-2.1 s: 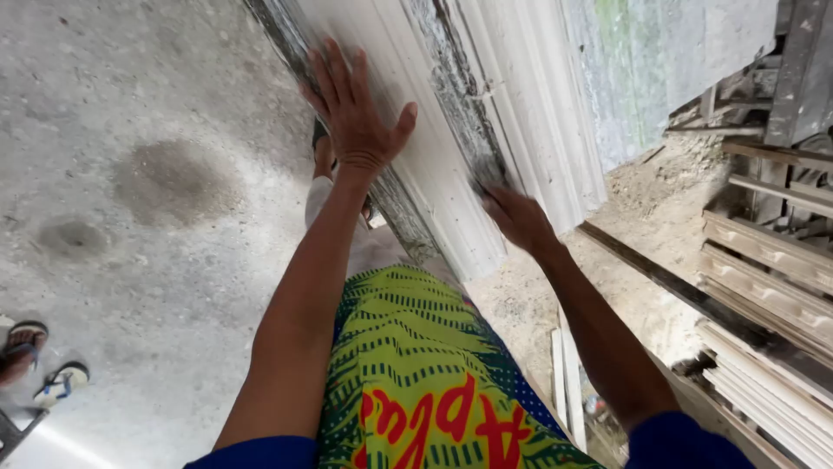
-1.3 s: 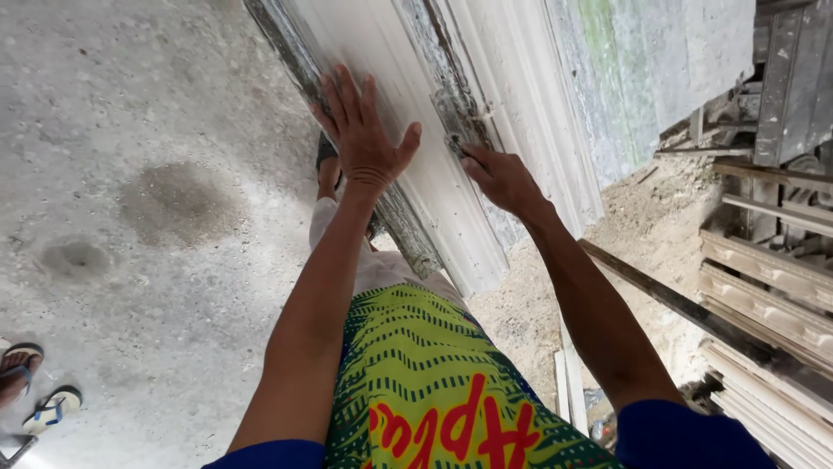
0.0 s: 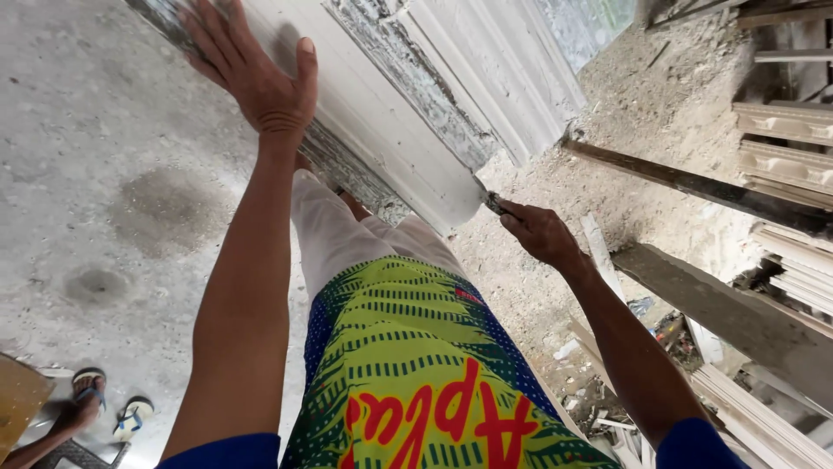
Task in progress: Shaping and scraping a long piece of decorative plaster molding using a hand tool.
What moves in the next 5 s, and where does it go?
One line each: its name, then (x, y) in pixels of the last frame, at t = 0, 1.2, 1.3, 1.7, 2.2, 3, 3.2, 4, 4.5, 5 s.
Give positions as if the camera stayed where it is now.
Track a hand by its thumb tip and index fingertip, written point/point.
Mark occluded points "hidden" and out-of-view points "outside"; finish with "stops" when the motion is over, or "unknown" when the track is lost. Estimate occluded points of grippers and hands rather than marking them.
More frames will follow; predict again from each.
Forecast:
wooden-handled metal scraper: (496, 203) (509, 222) (525, 228) (409, 73) (510, 210) (662, 15) (572, 68) (442, 125) (377, 137) outside
left hand: (309, 38)/outside (311, 43)/outside (313, 45)/outside (318, 48)/outside (315, 49)/(226, 5) (303, 49)/outside (306, 54)/(226, 6) (244, 287)/(202, 290) (127, 121)/(62, 97) outside
right hand: (505, 219)/(501, 204) (512, 226)/(497, 213) (533, 238)/(527, 230) (417, 91)/(412, 67) (498, 222)/(522, 230) outside (592, 30)/(566, 57) (438, 105)/(433, 99) (372, 117)/(371, 116) outside

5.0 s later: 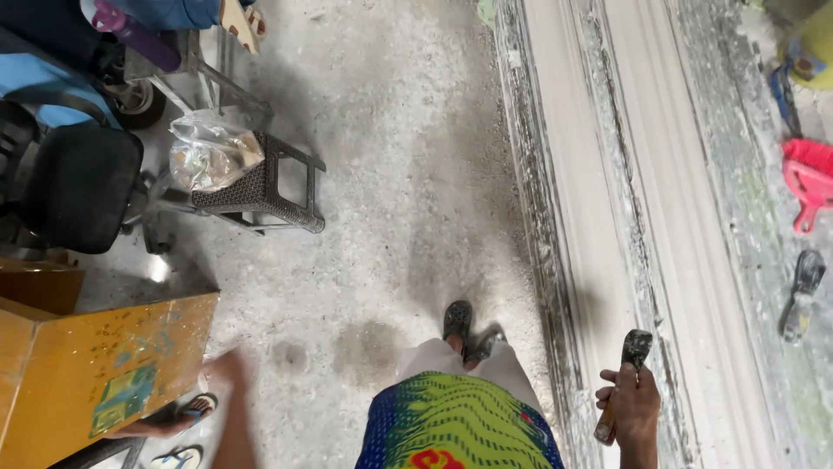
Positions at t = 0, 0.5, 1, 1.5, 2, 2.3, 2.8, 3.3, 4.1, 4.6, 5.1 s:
wooden-handled metal scraper: (623, 383) (632, 334) (658, 365) (649, 361) (670, 383) (637, 305) (658, 420) (657, 450) (658, 345) (617, 162) (631, 214)
left hand: (329, 304)/(294, 303) (301, 340)/(301, 341) (558, 219)/(539, 180) (592, 218)/(575, 184) (597, 211)/(595, 176) (597, 210)/(589, 174) (603, 207)/(593, 172) (605, 205)/(594, 169) (575, 169)/(547, 136) (579, 194)/(552, 146) (579, 191)/(559, 141)
right hand: (629, 370)/(621, 366) (636, 322)/(640, 308) (662, 353)/(657, 351) (652, 362)/(642, 365) (679, 390)/(667, 382) (631, 314)/(637, 317) (647, 426)/(652, 434) (648, 458)/(650, 467) (660, 350)/(654, 346) (619, 164)/(612, 172) (631, 217)/(626, 220)

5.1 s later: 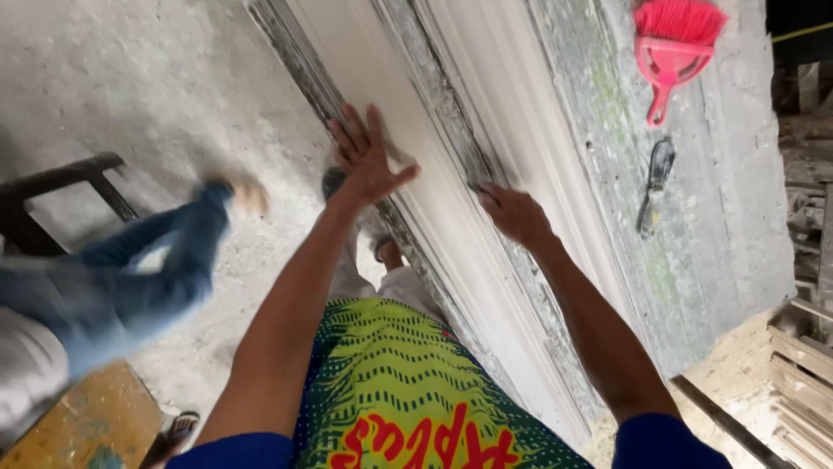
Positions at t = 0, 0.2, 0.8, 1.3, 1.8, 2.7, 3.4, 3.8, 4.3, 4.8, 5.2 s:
wooden-handled metal scraper: (482, 186) (432, 90) (406, 40) outside outside outside outside outside outside outside outside
left hand: (420, 166)/(371, 106) (422, 178)/(374, 114) (317, 49)/(293, 19) outside outside outside outside outside unknown
right hand: (481, 199)/(479, 188) (432, 105)/(436, 100) (400, 42)/(405, 41) outside outside outside outside outside outside outside outside

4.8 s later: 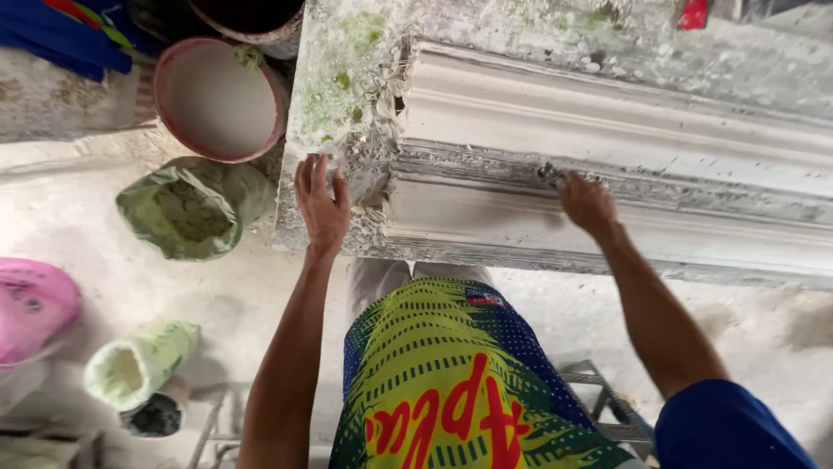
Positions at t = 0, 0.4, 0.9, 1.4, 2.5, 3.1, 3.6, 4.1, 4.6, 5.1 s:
wooden-handled metal scraper: (558, 179) (363, 153) (281, 226) (291, 229) (397, 293) (413, 313) (433, 313) (428, 292) (428, 270) (402, 248)
left hand: (339, 171)/(326, 153) (319, 188)/(302, 168) (230, 224)/(234, 217) (241, 205)/(271, 202) (204, 241)/(188, 232) (333, 192)/(330, 192) (360, 184)/(352, 182) (377, 222)/(389, 209) (362, 231)/(363, 220) (364, 239)/(368, 232)
right hand: (553, 185)/(563, 181) (375, 169)/(381, 167) (292, 228)/(289, 219) (288, 227)/(300, 231) (387, 281)/(394, 267) (411, 313)/(408, 308) (437, 305)/(440, 293) (425, 294)/(425, 279) (425, 274)/(424, 256) (425, 252)/(421, 247)

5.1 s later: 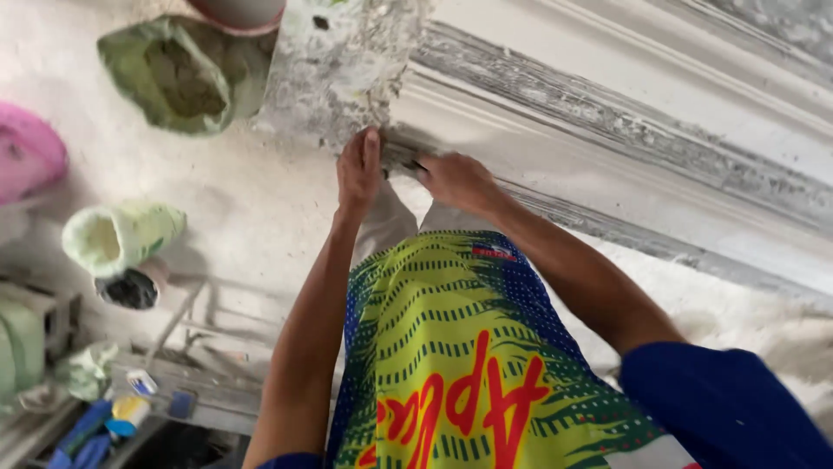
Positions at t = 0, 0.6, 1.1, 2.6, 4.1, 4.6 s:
wooden-handled metal scraper: (413, 164) (410, 158) (428, 157) (405, 149) (302, 130) (390, 165)
left hand: (372, 134)/(378, 131) (363, 135)/(376, 145) (351, 137)/(374, 134) (363, 146)/(377, 128) (242, 77)/(262, 97) (307, 69)/(306, 31)
right hand: (437, 174)/(434, 168) (422, 172)/(425, 160) (432, 176)/(436, 164) (428, 157)/(434, 154) (301, 154)/(299, 121) (424, 155)/(430, 152)

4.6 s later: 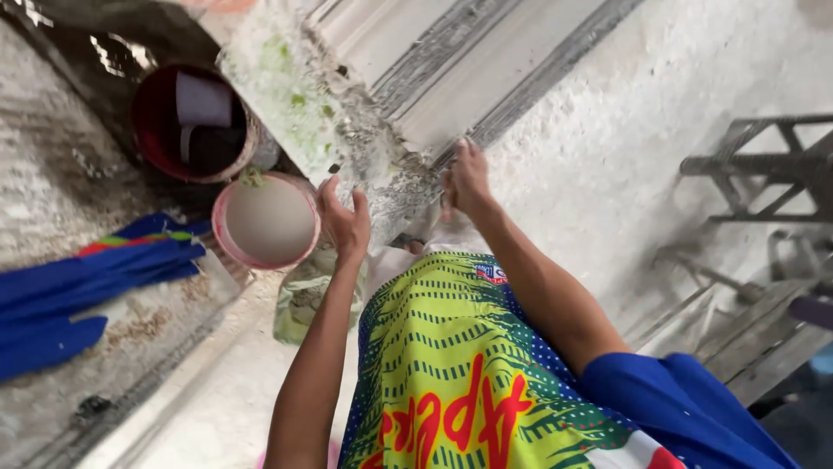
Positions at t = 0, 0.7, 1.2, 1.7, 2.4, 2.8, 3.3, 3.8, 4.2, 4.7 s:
wooden-handled metal scraper: (454, 176) (554, 57) (462, 134) (439, 168) (512, 100) (449, 209) (445, 190) (460, 220) (436, 216) (469, 212)
left hand: (360, 192)/(339, 177) (413, 123)/(400, 106) (431, 118)/(411, 97) (442, 100)/(424, 70) (458, 102)/(445, 68) (430, 131)/(417, 99) (389, 189)/(373, 161) (404, 182)/(385, 152) (366, 190)/(348, 165) (417, 144)/(407, 109)
right hand: (461, 142)/(461, 139) (572, 23)/(561, 29) (480, 96)/(477, 108) (467, 122)/(471, 130) (541, 65)/(526, 72) (453, 175)/(449, 175) (444, 206)/(445, 205) (460, 206)/(448, 219) (441, 211)/(431, 218) (481, 176)/(471, 171)

